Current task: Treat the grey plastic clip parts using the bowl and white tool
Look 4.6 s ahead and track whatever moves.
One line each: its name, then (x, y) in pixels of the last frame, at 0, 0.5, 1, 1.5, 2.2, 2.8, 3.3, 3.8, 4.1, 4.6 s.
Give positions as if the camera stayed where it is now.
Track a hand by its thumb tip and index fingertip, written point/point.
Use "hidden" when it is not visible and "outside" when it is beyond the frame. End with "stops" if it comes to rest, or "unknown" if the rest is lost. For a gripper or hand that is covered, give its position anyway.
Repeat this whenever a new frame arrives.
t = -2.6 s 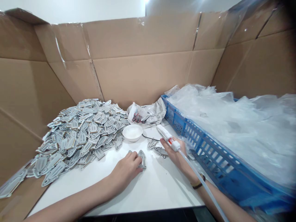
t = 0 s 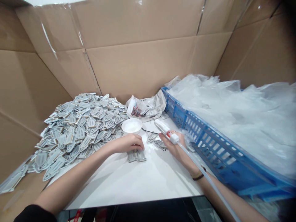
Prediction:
grey pointed plastic clip: (141, 155) (141, 155) (141, 155) (145, 151) (136, 147) (135, 148) (138, 149) (137, 150) (137, 150) (135, 148)
left hand: (143, 149)/(143, 152) (136, 124)/(138, 124) (142, 155)/(145, 154) (144, 154)/(145, 151) (138, 139)/(143, 141) (140, 141)/(141, 146) (144, 150)/(144, 149) (144, 147)/(144, 147) (145, 153)/(145, 148) (145, 149)/(140, 151)
right hand: (159, 133)/(166, 140) (160, 133)/(167, 141) (160, 133)/(167, 140) (160, 133)/(166, 140) (156, 137)/(165, 144) stops

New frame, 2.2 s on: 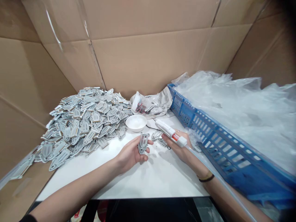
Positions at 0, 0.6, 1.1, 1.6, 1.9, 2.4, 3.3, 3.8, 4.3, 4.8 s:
white hot glue gun: (171, 133) (170, 133) (170, 133) (170, 133) (170, 133) (170, 133) (170, 134) (162, 140) stops
grey pointed plastic clip: (143, 143) (142, 145) (145, 146) (144, 146) (144, 146) (142, 144) (142, 146) (148, 150) (150, 152) (154, 154)
left hand: (144, 135)/(148, 138) (146, 138)/(146, 142) (150, 147)/(149, 145) (150, 144)/(149, 144) (151, 150)/(150, 145) (151, 146)/(145, 147) (145, 140)/(145, 144) (151, 143)/(152, 150) (155, 150)/(156, 152) (159, 158)/(157, 155)
right hand: (162, 134)/(172, 142) (163, 134)/(172, 143) (163, 134)/(171, 143) (163, 134)/(172, 143) (162, 135)/(173, 143) (162, 136)/(173, 143) (162, 135)/(172, 144) (152, 147)/(161, 150) (155, 145)/(161, 147) (156, 146)/(162, 149)

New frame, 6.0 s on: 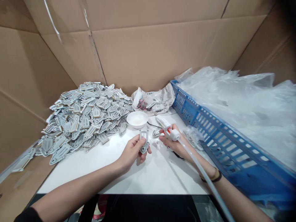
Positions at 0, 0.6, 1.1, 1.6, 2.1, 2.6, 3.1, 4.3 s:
white hot glue gun: (167, 128) (167, 134) (163, 136) (163, 136) (162, 136) (164, 136) (174, 127) (164, 138)
grey pointed plastic clip: (144, 142) (140, 140) (139, 138) (139, 138) (139, 138) (138, 138) (143, 138) (139, 135)
left hand: (147, 136)/(146, 145) (143, 135)/(141, 141) (141, 133)/(139, 140) (143, 133)/(139, 141) (142, 133)/(139, 141) (141, 134)/(142, 139) (144, 143)/(141, 138) (141, 135)/(141, 136)
right hand: (159, 135)/(163, 132) (158, 140)/(159, 143) (158, 143)/(163, 148) (159, 144)/(163, 149) (159, 144)/(166, 149) (157, 140)/(159, 144) (163, 131)/(159, 134) (156, 143)/(162, 149)

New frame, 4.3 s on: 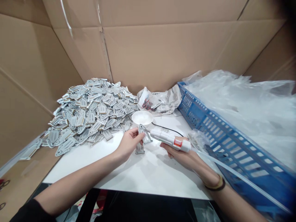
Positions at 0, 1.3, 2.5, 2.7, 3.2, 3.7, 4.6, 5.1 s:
white hot glue gun: (170, 139) (170, 140) (176, 135) (177, 133) (179, 131) (179, 124) (171, 127) (167, 128)
grey pointed plastic clip: (145, 134) (145, 134) (96, 101) hidden hidden hidden hidden hidden
grey pointed plastic clip: (140, 147) (140, 147) (140, 147) (140, 147) (140, 147) (140, 141) (136, 130) (136, 130)
left hand: (147, 134)/(146, 136) (149, 133)/(148, 135) (104, 100)/(99, 101) (101, 90)/(99, 93) (137, 151)/(143, 147) (144, 143)/(145, 140) (140, 129)/(141, 127) (137, 129)/(143, 127)
right hand: (161, 144)/(166, 150) (163, 143)/(166, 149) (165, 137)/(170, 147) (166, 134)/(173, 146) (167, 133)/(172, 144) (163, 125)/(163, 130) (157, 129)/(156, 134) (156, 130)/(154, 135)

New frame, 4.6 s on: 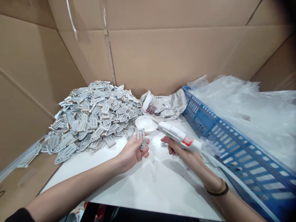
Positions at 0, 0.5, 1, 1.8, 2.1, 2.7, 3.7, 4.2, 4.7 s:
white hot glue gun: (179, 136) (175, 136) (175, 137) (170, 143) (171, 143) (165, 144) (172, 144) stops
grey pointed plastic clip: (141, 139) (142, 138) (145, 144) (148, 149) (149, 150) (151, 155) (139, 142) stops
left hand: (146, 137)/(146, 134) (142, 136)/(148, 134) (149, 140)/(149, 143) (155, 150)/(152, 150) (156, 150)/(153, 151) (161, 160)/(158, 153) (144, 136)/(138, 143) (142, 135)/(137, 141) (138, 133)/(139, 137)
right hand: (164, 138)/(161, 142) (163, 139)/(160, 143) (161, 140)/(160, 143) (158, 147)/(159, 154) (159, 146)/(159, 154) (155, 151)/(157, 158) (160, 146)/(165, 156) stops

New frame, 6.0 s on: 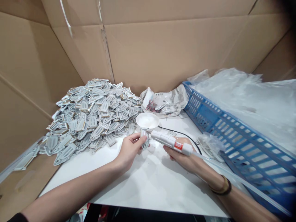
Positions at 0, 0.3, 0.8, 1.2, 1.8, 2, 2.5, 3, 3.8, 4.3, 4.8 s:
white hot glue gun: (171, 142) (171, 142) (173, 141) (178, 136) (176, 140) (176, 140) (173, 143) (173, 144) (175, 144) (176, 143) (178, 141)
grey pointed plastic clip: (145, 139) (145, 139) (144, 137) (146, 137) (139, 132) (140, 132) (144, 135) (145, 137) (145, 137) (145, 137) (146, 139)
left hand: (150, 136)/(149, 139) (149, 136)/(149, 139) (147, 134)/(147, 136) (149, 138)/(150, 139) (141, 128)/(140, 131) (143, 128)/(141, 132) (147, 131)/(147, 138) (149, 134)/(149, 140) (149, 134)/(149, 140) (148, 134)/(149, 140) (149, 138)/(150, 145)

